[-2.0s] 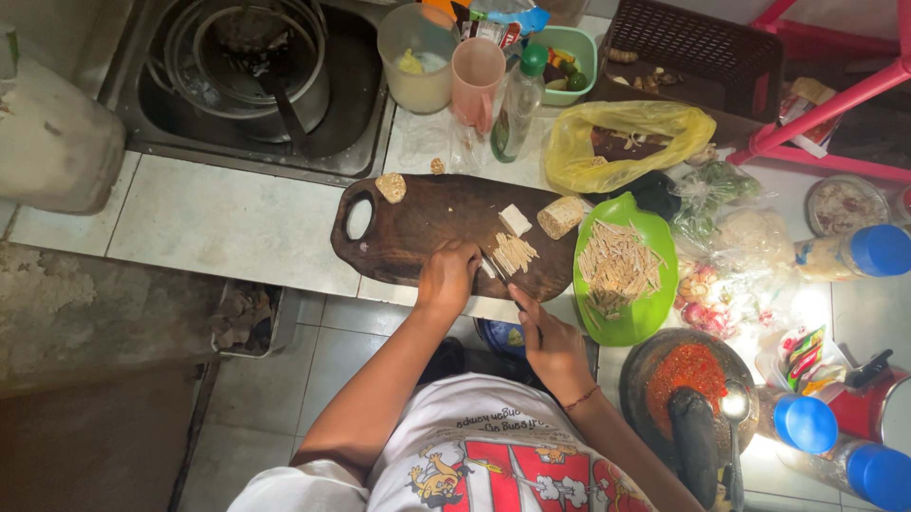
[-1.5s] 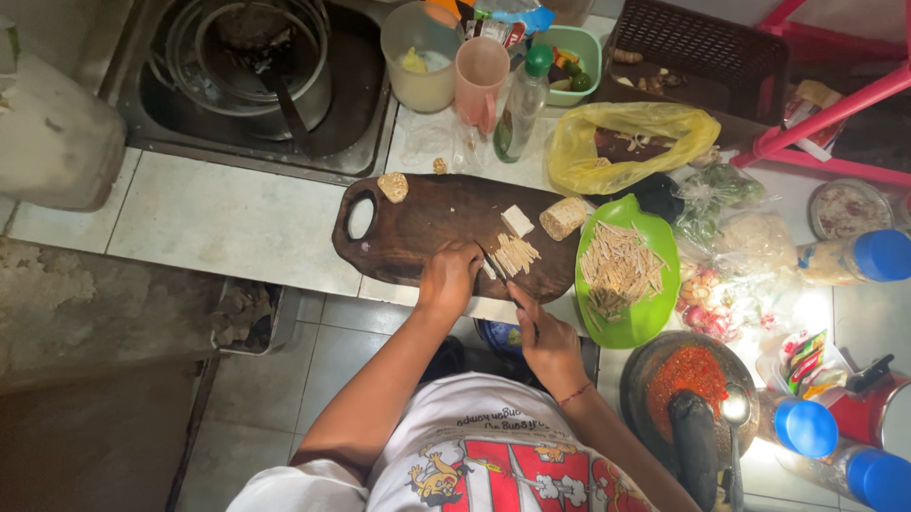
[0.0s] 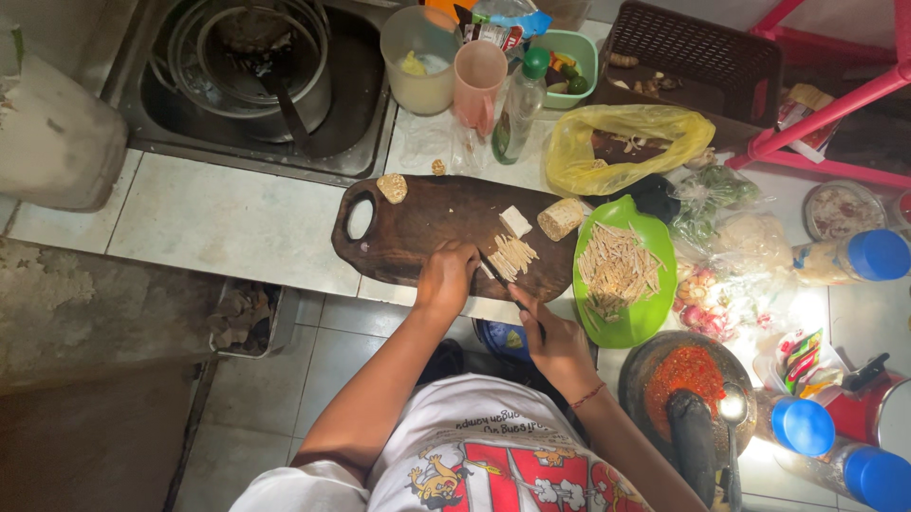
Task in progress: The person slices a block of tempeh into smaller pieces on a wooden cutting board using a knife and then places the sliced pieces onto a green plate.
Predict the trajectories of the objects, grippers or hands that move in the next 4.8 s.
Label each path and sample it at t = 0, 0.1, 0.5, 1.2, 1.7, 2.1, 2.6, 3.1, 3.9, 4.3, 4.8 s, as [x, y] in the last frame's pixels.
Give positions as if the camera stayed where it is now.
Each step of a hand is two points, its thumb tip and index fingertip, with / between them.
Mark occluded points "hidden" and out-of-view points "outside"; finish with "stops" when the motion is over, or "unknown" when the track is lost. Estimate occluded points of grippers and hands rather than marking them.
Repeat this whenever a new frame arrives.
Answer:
black-handled kitchen knife: [508, 286] [508, 286] [502, 283] [537, 294] [567, 287] [536, 292] [612, 293] [703, 314] [654, 331] [584, 315] [543, 293]
bunch of thin tempeh strips: [512, 256] [512, 256] [512, 256] [511, 255] [521, 255] [511, 253] [581, 238] [672, 272] [669, 272] hidden hidden
left hand: [474, 262]/[473, 260] [474, 263]/[473, 260] [474, 262]/[473, 260] [494, 270]/[491, 242] [519, 280]/[510, 237] [505, 270]/[498, 236] [586, 259]/[584, 220] [646, 300]/[674, 267] [628, 293]/[662, 268] [502, 263]/[503, 233] [510, 276]/[496, 238]
right hand: [522, 314]/[513, 286] [523, 313]/[513, 286] [517, 311]/[508, 284] [538, 304]/[530, 279] [576, 317]/[571, 290] [547, 316]/[542, 290] [617, 323]/[625, 292] [699, 347]/[712, 317] [645, 342]/[654, 312] [578, 324]/[582, 297] [551, 324]/[552, 296]

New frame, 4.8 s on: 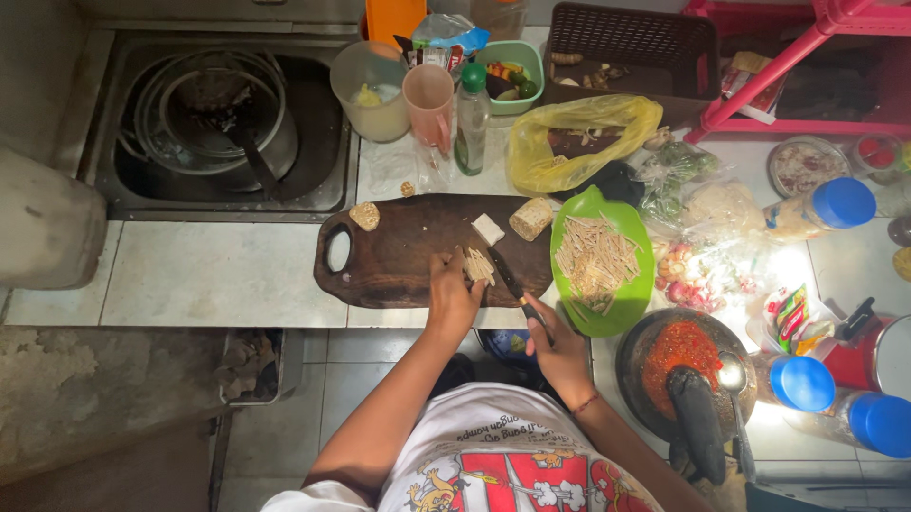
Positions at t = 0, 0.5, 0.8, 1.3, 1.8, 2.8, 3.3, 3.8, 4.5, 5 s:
black-handled kitchen knife: [518, 293] [507, 302] [502, 297] [637, 285] [660, 291] [662, 311] [681, 309] [576, 293] [506, 298] [501, 293]
white tempeh block: [488, 229] [488, 229] [488, 229] [488, 229] [488, 229] [488, 229] [489, 230] [476, 254] [473, 277] [474, 277]
small bunch of thin tempeh strips: [478, 266] [477, 265] [478, 263] [609, 249] [618, 253] hidden hidden hidden hidden hidden
left hand: [484, 282]/[464, 247] [483, 280]/[471, 247] [487, 275]/[475, 246] [592, 275]/[598, 233] [491, 271]/[509, 256] [608, 266]/[615, 249] [506, 230]/[495, 191] [491, 264]/[478, 236] [465, 273]/[466, 261] [468, 270]/[465, 260]
right hand: [530, 322]/[527, 294] [515, 318]/[509, 296] [511, 319]/[505, 295] [636, 323]/[646, 295] [666, 326]/[675, 296] [678, 342]/[675, 315] [683, 332]/[684, 300] [583, 321]/[585, 300] [517, 325]/[517, 294] [517, 325]/[509, 289]

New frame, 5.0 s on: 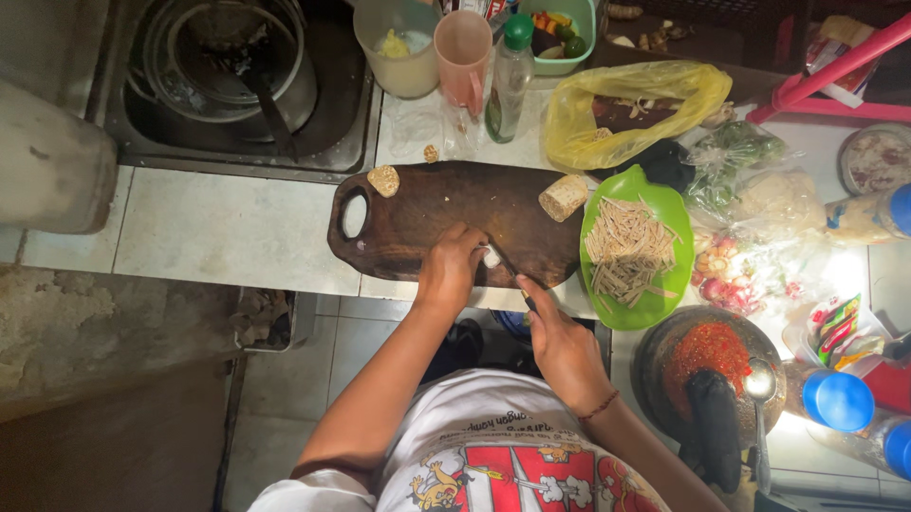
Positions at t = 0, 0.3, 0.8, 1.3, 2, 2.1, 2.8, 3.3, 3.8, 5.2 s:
black-handled kitchen knife: [518, 282] [512, 279] [508, 270] [501, 265] [511, 266] [518, 268] [542, 274] [537, 283] [518, 277] [505, 277]
left hand: [484, 253]/[483, 242] [483, 253]/[482, 242] [483, 252]/[480, 242] [481, 252]/[479, 242] [478, 252]/[475, 241] [479, 252]/[477, 241] [492, 235]/[486, 223] [490, 217]/[469, 199] [475, 237]/[473, 230] [479, 253]/[494, 239]
right hand: [531, 317]/[527, 279] [524, 308]/[517, 273] [524, 304]/[516, 271] [514, 298]/[507, 266] [528, 301]/[521, 270] [530, 299]/[526, 266] [551, 303]/[547, 270] [551, 319]/[547, 286] [539, 323]/[530, 288] [515, 300]/[507, 267]

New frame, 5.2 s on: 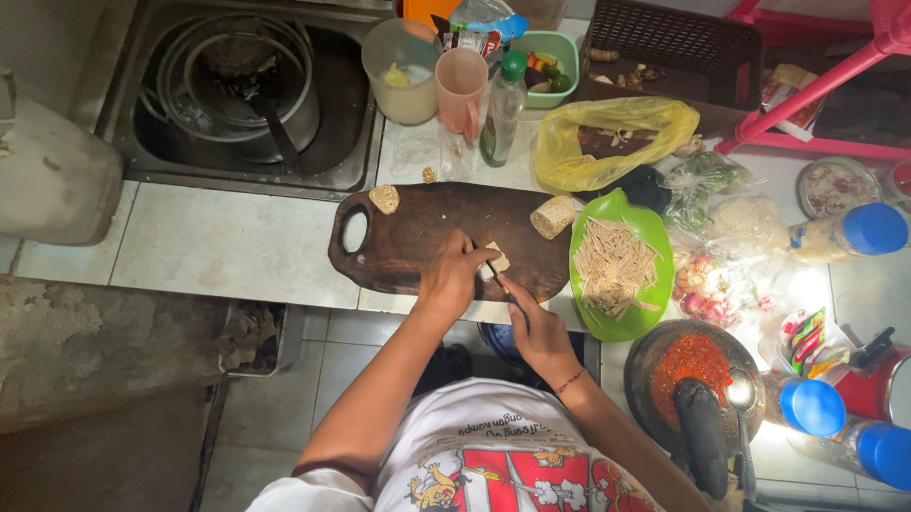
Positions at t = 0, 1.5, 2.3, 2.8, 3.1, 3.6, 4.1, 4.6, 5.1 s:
left hand: [478, 264]/[492, 251] [478, 266]/[485, 252] [474, 264]/[470, 253] [474, 264]/[470, 255] [473, 264]/[476, 255] [473, 262]/[469, 249] stops

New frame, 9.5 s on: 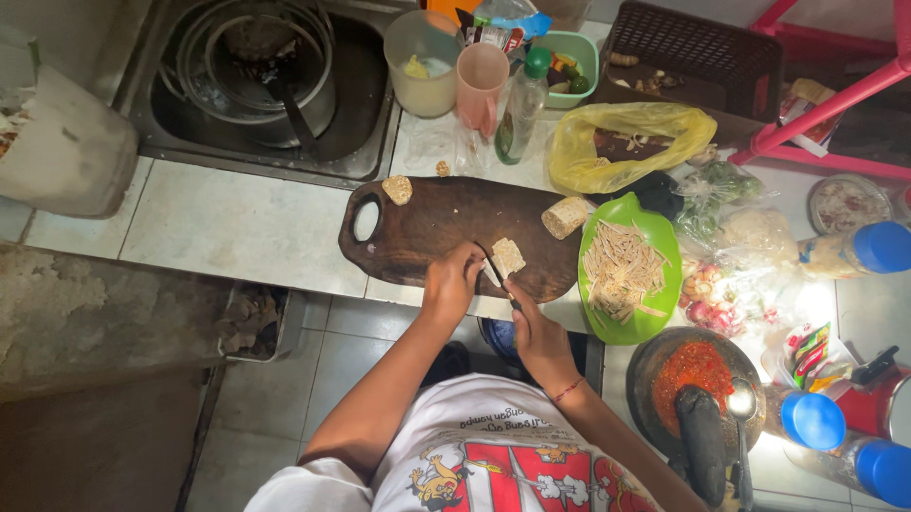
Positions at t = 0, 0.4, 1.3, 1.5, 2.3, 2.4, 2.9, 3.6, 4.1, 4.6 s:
black-handled kitchen knife: [507, 289] [511, 288] [550, 273] [552, 274] [561, 269] [563, 270] [564, 272] [557, 285] [542, 282] [563, 281]
white tempeh block: [491, 272] [493, 268] [502, 268] [507, 271] [440, 233] stops
left hand: [482, 262]/[480, 255] [489, 269]/[482, 250] [513, 287]/[500, 250] [515, 287]/[505, 254] [488, 251]/[505, 233] [503, 254]/[522, 244] [505, 260]/[510, 254] [488, 234]/[494, 219] [510, 273]/[503, 240] [507, 253]/[501, 241]
right hand: [515, 315]/[510, 283] [517, 311]/[514, 276] [553, 302]/[551, 278] [555, 304]/[554, 279] [563, 304]/[564, 280] [565, 304]/[567, 282] [567, 306]/[567, 284] [560, 312]/[566, 282] [548, 311]/[547, 279] [565, 310]/[569, 280]

